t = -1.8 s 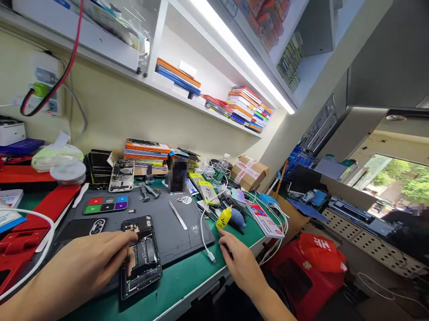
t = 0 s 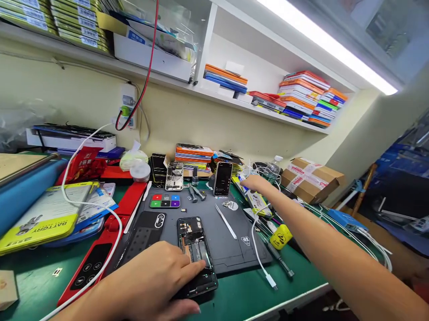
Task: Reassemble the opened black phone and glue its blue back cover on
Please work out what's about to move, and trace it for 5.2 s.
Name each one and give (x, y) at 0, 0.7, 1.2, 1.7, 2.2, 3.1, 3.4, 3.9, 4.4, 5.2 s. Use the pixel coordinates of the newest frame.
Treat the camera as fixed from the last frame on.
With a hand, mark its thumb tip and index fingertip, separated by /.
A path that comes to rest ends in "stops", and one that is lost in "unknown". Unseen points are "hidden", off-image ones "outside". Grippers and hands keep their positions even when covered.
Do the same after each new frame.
white and blue glue tube: hidden (229, 249) (223, 235) (220, 234) (234, 209) (197, 199) (197, 198) (197, 198) (199, 199) (203, 199)
small black glue cap: hidden (198, 249) (188, 237) (189, 240) hidden hidden hidden hidden hidden hidden
left hand: (195, 308)/(208, 268) (195, 251)/(194, 260) (190, 218)/(183, 249) (191, 223)/(187, 256) (186, 220)/(179, 257) (198, 255)/(193, 260) stops

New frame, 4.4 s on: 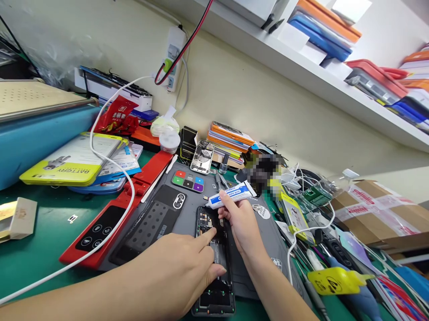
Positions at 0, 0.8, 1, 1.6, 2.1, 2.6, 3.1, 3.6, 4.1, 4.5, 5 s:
white and blue glue tube: (232, 195) (236, 197) (238, 198) (241, 200) (244, 200) (246, 202) (249, 203) (252, 205) (254, 205) (254, 207) (258, 214)
left hand: (218, 268)/(210, 269) (219, 267)/(209, 270) (218, 268)/(209, 272) (217, 267)/(205, 272) (217, 268)/(203, 274) (216, 268)/(204, 273) (218, 268)/(207, 271) (216, 269)/(207, 269) (215, 266)/(209, 265) (196, 215)/(193, 213) (180, 206)/(201, 201)
right hand: (219, 189)/(220, 198) (224, 190)/(225, 199) (226, 191)/(227, 200) (229, 192)/(228, 201) (232, 194)/(231, 202) (234, 195)/(234, 203) (237, 197)/(237, 204) (241, 197)/(241, 205) (242, 199)/(243, 205) (241, 201)/(243, 206) (241, 207)/(243, 211)

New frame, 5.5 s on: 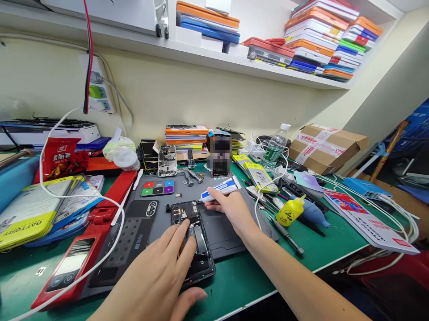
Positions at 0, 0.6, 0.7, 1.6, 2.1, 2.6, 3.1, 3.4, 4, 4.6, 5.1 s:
white and blue glue tube: (221, 189) (221, 190) (221, 189) (223, 191) (222, 193) (223, 195) (225, 197) (225, 199) (226, 202) (228, 206) (232, 211)
left hand: (202, 282)/(196, 240) (193, 276)/(192, 239) (192, 277)/(191, 240) (192, 278)/(189, 240) (190, 280)/(189, 240) (188, 281)/(188, 240) (189, 281)/(189, 239) (186, 282)/(189, 239) (192, 282)/(191, 241) stops
right hand: (207, 188)/(207, 193) (208, 189)/(208, 194) (209, 189)/(208, 194) (210, 190)/(208, 197) (211, 192)/(209, 200) (211, 194)/(210, 201) (212, 196)/(212, 203) (212, 197)/(212, 205) (212, 201)/(213, 209) (213, 205)/(214, 215) (215, 210)/(217, 222)

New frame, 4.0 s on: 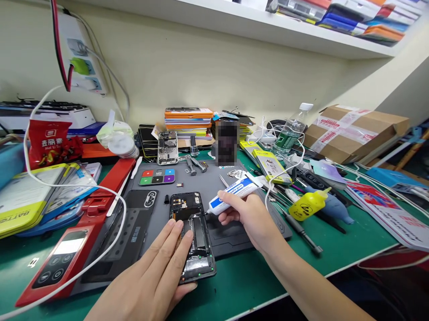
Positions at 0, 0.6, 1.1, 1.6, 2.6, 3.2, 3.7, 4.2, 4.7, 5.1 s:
white and blue glue tube: (233, 194) (236, 199) (241, 206) (244, 210) (250, 222) (253, 234) (252, 236) (250, 238) (240, 240) (235, 238)
left hand: (193, 284)/(192, 237) (192, 285)/(193, 237) (194, 287)/(193, 237) (193, 282)/(192, 236) (192, 286)/(192, 237) (193, 288)/(194, 238) (194, 281)/(191, 239) (191, 281)/(191, 238) (162, 282)/(174, 248) (89, 274)/(115, 270)
right hand: (217, 193)/(218, 202) (218, 197)/(219, 209) (221, 203)/(223, 217) (223, 206)/(225, 221) (230, 217)/(232, 234) (232, 227)/(234, 242) (230, 233)/(234, 248) (227, 238)/(235, 246) (217, 241)/(227, 247) (212, 240)/(219, 247)

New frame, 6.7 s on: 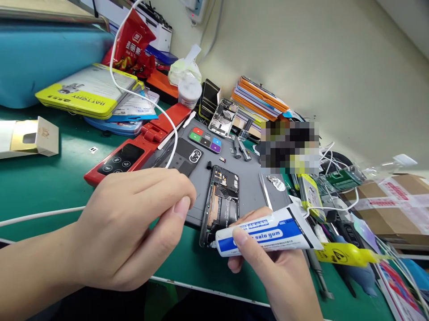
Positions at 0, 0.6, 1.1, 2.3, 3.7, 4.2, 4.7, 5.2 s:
white and blue glue tube: (265, 235) (260, 227) (258, 224) (270, 231) (264, 227) (256, 221) (256, 217) (256, 212)
right hand: (232, 221)/(236, 234) (227, 218)/(230, 229) (224, 216)/(229, 228) (235, 222)/(236, 235) (229, 217)/(234, 231) (223, 212)/(230, 224) (223, 209)/(231, 220) (225, 206)/(228, 217)

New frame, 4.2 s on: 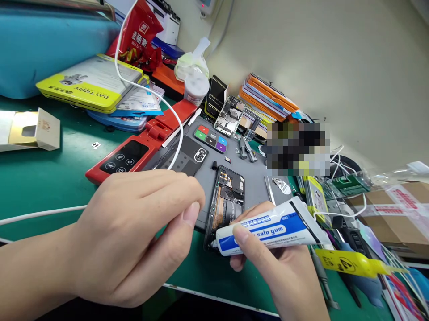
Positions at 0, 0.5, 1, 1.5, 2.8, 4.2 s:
white and blue glue tube: (268, 230) (267, 225) (268, 219) (267, 209) (268, 197) (268, 185)
left hand: (189, 204)/(188, 226) (188, 204)/(200, 215) (188, 204)/(190, 222) (189, 202)/(190, 220) (189, 200)/(198, 210) (187, 199)/(198, 212)
right hand: (232, 218)/(238, 230) (231, 214)/(239, 226) (234, 212)/(236, 223) (234, 202)/(238, 212) (238, 188)/(243, 195) (245, 174)/(243, 182)

